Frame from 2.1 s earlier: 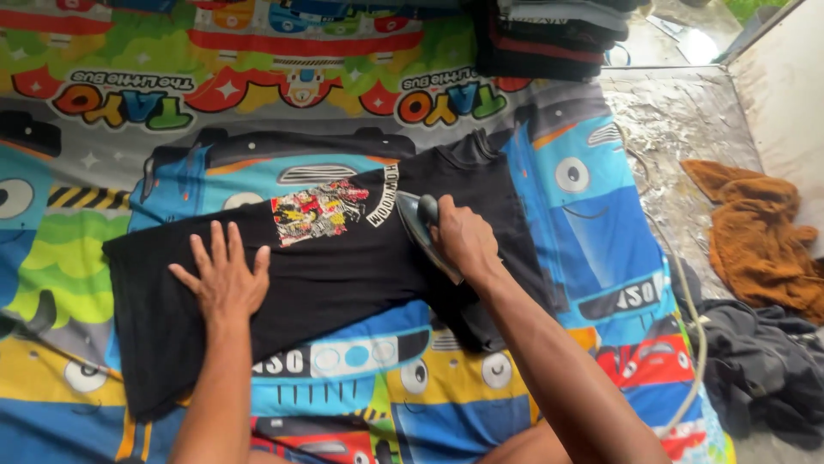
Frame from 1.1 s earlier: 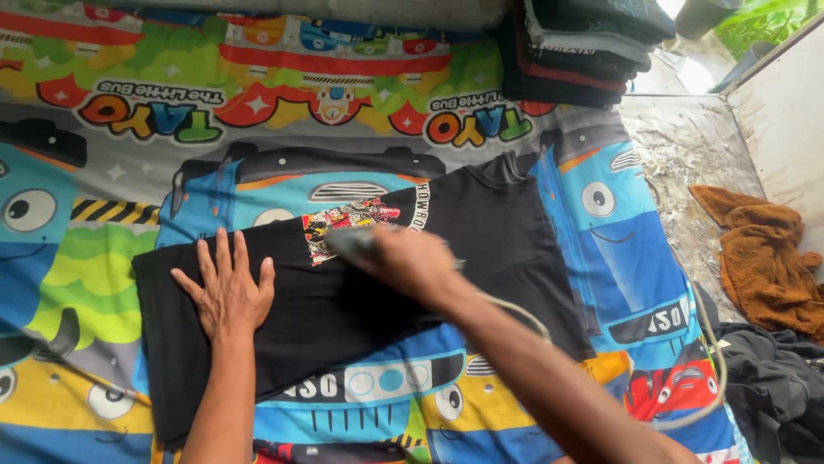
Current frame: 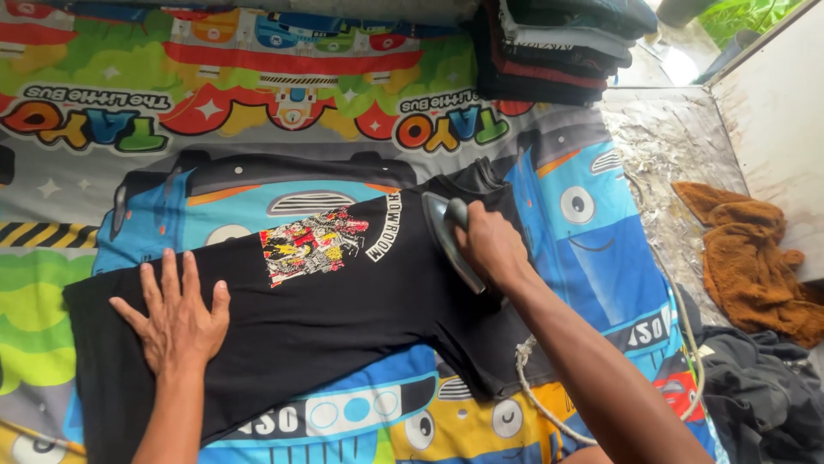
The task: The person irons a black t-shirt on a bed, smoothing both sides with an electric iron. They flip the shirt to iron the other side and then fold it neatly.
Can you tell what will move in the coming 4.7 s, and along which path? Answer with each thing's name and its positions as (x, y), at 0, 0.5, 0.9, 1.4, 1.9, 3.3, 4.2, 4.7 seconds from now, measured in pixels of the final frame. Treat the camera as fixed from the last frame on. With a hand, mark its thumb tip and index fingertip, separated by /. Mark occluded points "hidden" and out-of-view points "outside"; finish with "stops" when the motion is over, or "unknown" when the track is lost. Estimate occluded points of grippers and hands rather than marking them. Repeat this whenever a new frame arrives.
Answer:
grey electric iron: (456, 240) (456, 225) (484, 234) (551, 298) (511, 304) (344, 284) (308, 279) (299, 272)
left hand: (220, 286)/(186, 254) (424, 225)/(418, 194) (422, 223)/(413, 189) (403, 281)/(389, 245) (251, 331)/(220, 292) (160, 418)/(111, 393) (165, 335)/(132, 308) (156, 346)/(117, 317)
right hand: (455, 224)/(475, 227) (457, 213)/(477, 213) (484, 218)/(505, 218) (552, 279)/(576, 287) (514, 318)/(526, 293) (324, 281)/(343, 262) (296, 280)/(319, 259) (280, 264)/(311, 250)

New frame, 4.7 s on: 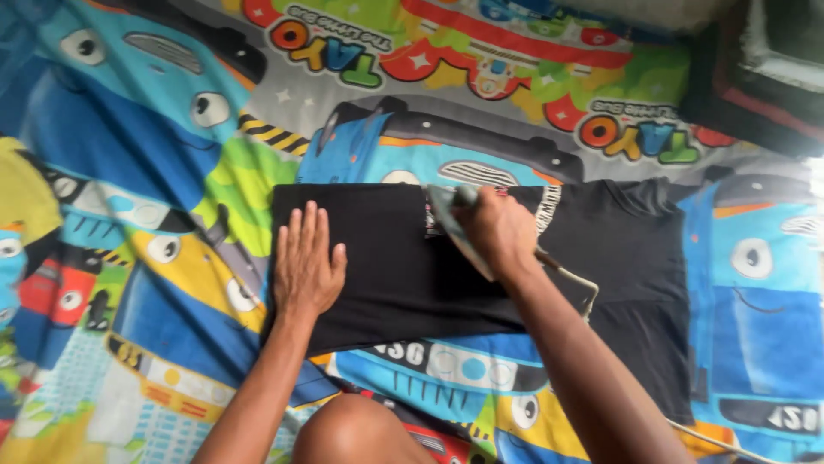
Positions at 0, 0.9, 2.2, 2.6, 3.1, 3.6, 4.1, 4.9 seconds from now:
black printed t-shirt: (466, 268) (466, 268) (466, 268) (455, 268) (454, 269) (450, 264) (472, 274) (475, 269)
grey electric iron: (463, 227) (626, 228) (647, 302) (654, 318) stops
left hand: (341, 245)/(322, 211) (341, 248)/(326, 208) (572, 283)/(559, 265) (508, 325)/(514, 328) (491, 327)/(500, 334) (488, 324)/(501, 320) (464, 322)/(475, 320) (396, 339)/(393, 342)
right hand: (456, 214)/(483, 211) (627, 202)/(652, 214) (654, 299)/(682, 298) (577, 389)/(584, 357) (587, 414)/(603, 382) (683, 444)/(699, 439) (572, 396)/(576, 371) (490, 358)/(477, 340)

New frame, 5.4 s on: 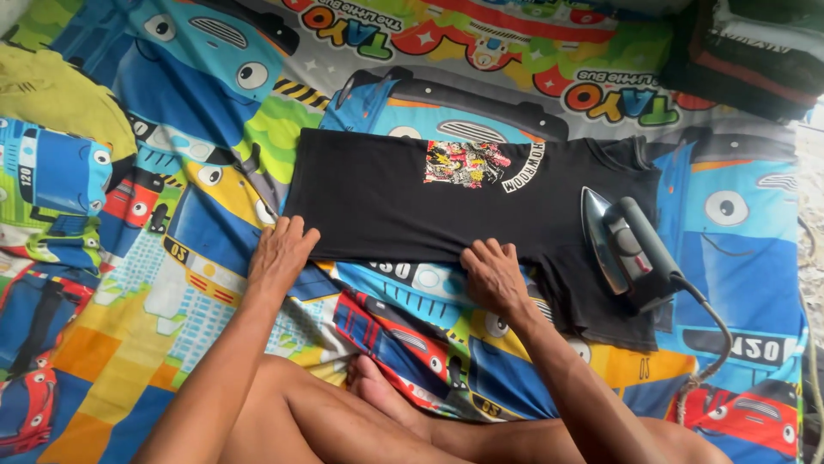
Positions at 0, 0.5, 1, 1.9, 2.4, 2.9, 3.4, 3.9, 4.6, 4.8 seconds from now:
grey electric iron: (627, 249) (627, 249) (627, 249) (447, 197) (359, 213) (350, 206) (330, 235) (396, 219) (560, 237) (595, 257)
left hand: (310, 239)/(308, 245) (342, 226)/(336, 221) (392, 238)/(348, 206) (338, 229)/(313, 204) (311, 234)/(286, 209) (300, 241)/(282, 209) (296, 252)/(286, 249) (285, 250)/(276, 244) (280, 251)/(272, 245) (280, 250)/(270, 247)
right hand: (470, 265)/(471, 268) (545, 253)/(544, 236) (534, 266)/(554, 240) (460, 191)/(456, 170) (360, 223)/(377, 201) (350, 209)/(369, 194) (331, 241)/(346, 222) (395, 227)/(417, 208) (553, 233)/(584, 229) (596, 257)/(617, 254)

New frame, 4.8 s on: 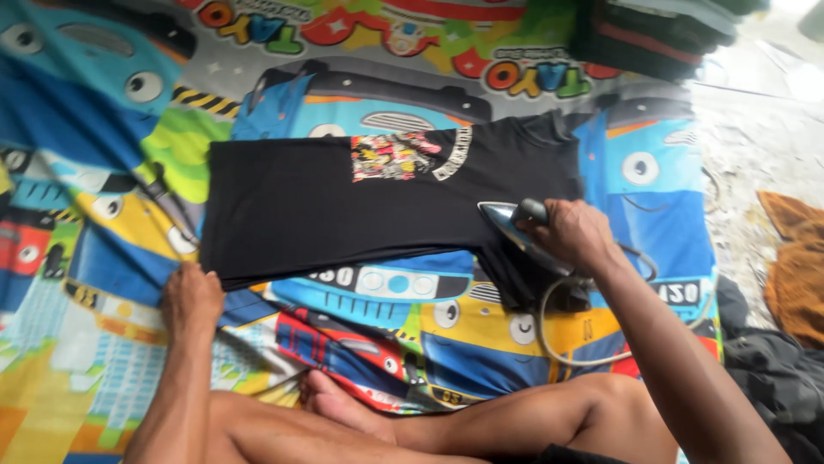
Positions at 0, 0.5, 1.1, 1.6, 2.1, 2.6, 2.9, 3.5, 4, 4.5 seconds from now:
grey electric iron: (530, 232) (535, 251) (509, 178) (511, 151) (527, 179) (497, 186) (449, 172) (502, 147) (516, 154) (508, 148)
left hand: (211, 274)/(198, 272) (376, 204)/(357, 179) (382, 211)/(359, 181) (382, 212)/(359, 181) (379, 212)/(357, 181) (362, 176)/(341, 142) (343, 162)/(313, 137) (344, 162)/(313, 135) (341, 164)/(312, 134) (485, 156)/(486, 129)
right hand: (532, 232)/(550, 226) (538, 252)/(556, 249) (512, 168)/(528, 168) (518, 134)/(532, 141) (536, 162)/(552, 168) (502, 191)/(516, 182) (454, 169)/(468, 164) (507, 128)/(522, 139) (524, 133)/(537, 145) (514, 128)/(530, 142)

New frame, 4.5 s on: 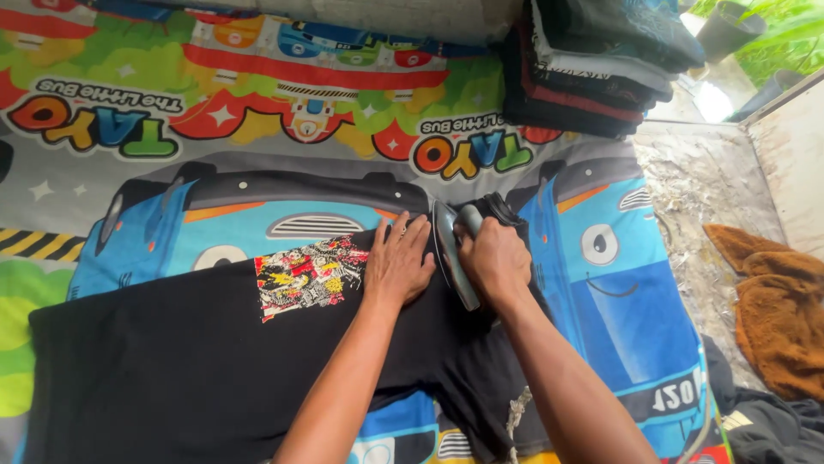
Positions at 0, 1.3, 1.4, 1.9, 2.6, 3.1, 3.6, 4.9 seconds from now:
black printed t-shirt: (306, 335) (306, 335) (306, 335) (306, 335) (306, 335) (306, 335) (306, 335) (305, 367)
grey electric iron: (458, 253) (194, 362) (185, 342) (215, 326) (444, 278) (548, 296) (590, 369) (187, 419)
left hand: (432, 257)/(428, 223) (75, 375)/(51, 336) (75, 376)/(53, 338) (75, 374)/(43, 338) (87, 366)/(57, 332) (210, 347)/(177, 307) (254, 387)/(222, 351) outside
right hand: (462, 231)/(483, 241) (140, 377)/(182, 352) (114, 349)/(163, 332) (155, 324)/(200, 314) (436, 278)/(457, 277) (557, 285)/(578, 295) (618, 392)/(638, 394) outside/(158, 431)

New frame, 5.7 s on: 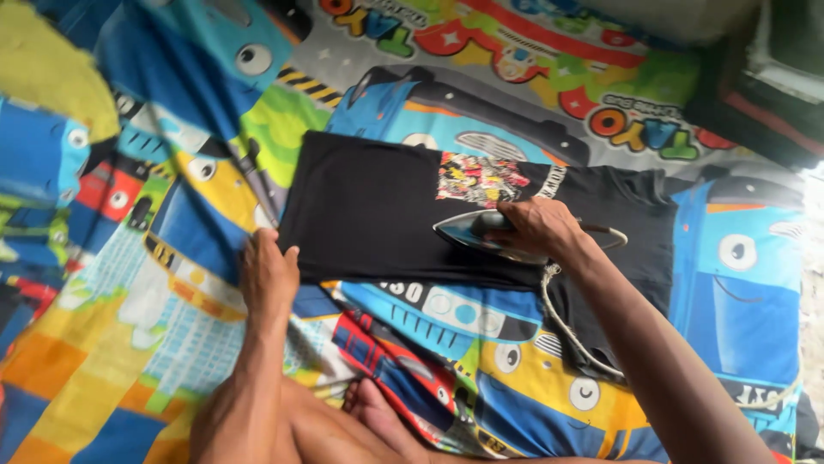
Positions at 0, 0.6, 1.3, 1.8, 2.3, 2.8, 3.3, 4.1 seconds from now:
grey electric iron: (492, 233) (605, 252) (752, 375) (763, 380) stops
left hand: (295, 249)/(276, 235) (417, 222)/(397, 190) (486, 264)/(502, 234) (580, 338)/(582, 324) (596, 240)/(586, 232) (573, 255)/(552, 224) (598, 258)/(587, 228) (614, 284)/(623, 248)
right hand: (493, 241)/(511, 223) (616, 249)/(637, 245) (760, 355)/(800, 362) (646, 361)/(643, 350) (678, 234)/(681, 208) (667, 259)/(680, 239) (658, 282)/(671, 259) (718, 299)/(760, 281)

